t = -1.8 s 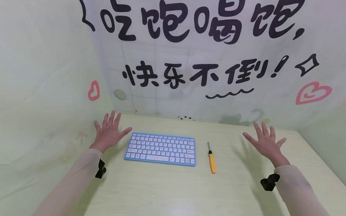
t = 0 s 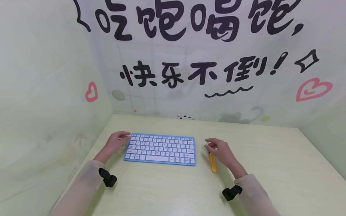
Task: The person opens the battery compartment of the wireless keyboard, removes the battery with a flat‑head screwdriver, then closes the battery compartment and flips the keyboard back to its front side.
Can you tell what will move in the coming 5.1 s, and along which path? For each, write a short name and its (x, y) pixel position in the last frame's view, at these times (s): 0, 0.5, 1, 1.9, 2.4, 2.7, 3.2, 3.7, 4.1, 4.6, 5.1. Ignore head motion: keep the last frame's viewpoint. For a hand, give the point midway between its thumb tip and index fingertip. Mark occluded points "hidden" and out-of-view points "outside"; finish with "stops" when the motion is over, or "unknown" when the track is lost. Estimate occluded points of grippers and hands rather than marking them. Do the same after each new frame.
blue wireless keyboard: (161, 149) (161, 149) (161, 149) (161, 149) (158, 147) (159, 146) (160, 142) (159, 141) (159, 139) (160, 135) (158, 131)
left hand: (129, 135) (130, 138) (131, 138) (130, 139) (127, 138) (127, 136) (128, 131) (127, 128) (127, 126) (125, 119) (122, 110)
right hand: (206, 144) (197, 148) (194, 148) (194, 147) (192, 146) (193, 144) (195, 141) (194, 140) (193, 138) (192, 136) (189, 134)

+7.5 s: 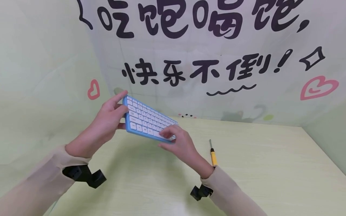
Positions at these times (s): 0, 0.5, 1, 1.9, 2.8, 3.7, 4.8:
blue wireless keyboard: (151, 121) (153, 119) (157, 114) (171, 115) (180, 110) (189, 104) (189, 107)
small blue battery cover: hidden hidden hidden hidden (179, 76) (195, 70) (199, 75)
left hand: (126, 97) (131, 95) (145, 92) (165, 84) (165, 102) (161, 125) (154, 129)
right hand: (160, 141) (163, 137) (169, 133) (181, 128) (189, 122) (197, 115) (199, 116)

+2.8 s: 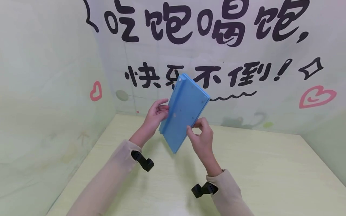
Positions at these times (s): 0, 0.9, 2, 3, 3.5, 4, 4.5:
blue wireless keyboard: (183, 114) (191, 108) (191, 111) (181, 125) (173, 136) (166, 143) (162, 149)
small blue battery cover: (183, 80) (198, 75) (202, 80) (198, 99) (196, 118) (189, 130) (186, 137)
left hand: (168, 106) (162, 128) (156, 131) (144, 135) (137, 135) (133, 140) (132, 145)
right hand: (191, 126) (199, 119) (201, 120) (218, 114) (210, 131) (200, 141) (196, 147)

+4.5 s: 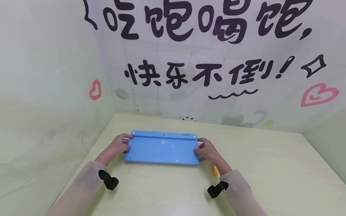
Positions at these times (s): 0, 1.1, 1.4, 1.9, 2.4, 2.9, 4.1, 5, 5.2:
left hand: (132, 144) (132, 148) (132, 148) (133, 146) (147, 141) (166, 141) (186, 142) stops
right hand: (196, 146) (195, 153) stops

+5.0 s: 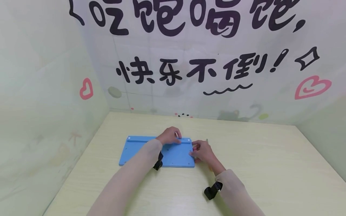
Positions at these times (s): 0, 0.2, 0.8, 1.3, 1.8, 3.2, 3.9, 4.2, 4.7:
small blue battery cover: (183, 140) (183, 140) (183, 140) (183, 140) (183, 140) (182, 140) (178, 134) (174, 132) (171, 132)
left hand: (182, 141) (182, 141) (182, 141) (182, 141) (182, 141) (180, 139) (176, 132) (173, 131) (170, 131)

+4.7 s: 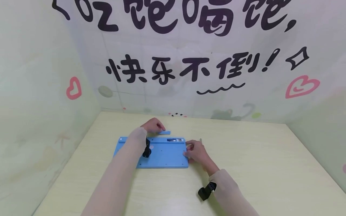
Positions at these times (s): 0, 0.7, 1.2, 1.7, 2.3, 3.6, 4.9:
left hand: (163, 131) (164, 131) (165, 131) (161, 131) (162, 138) stops

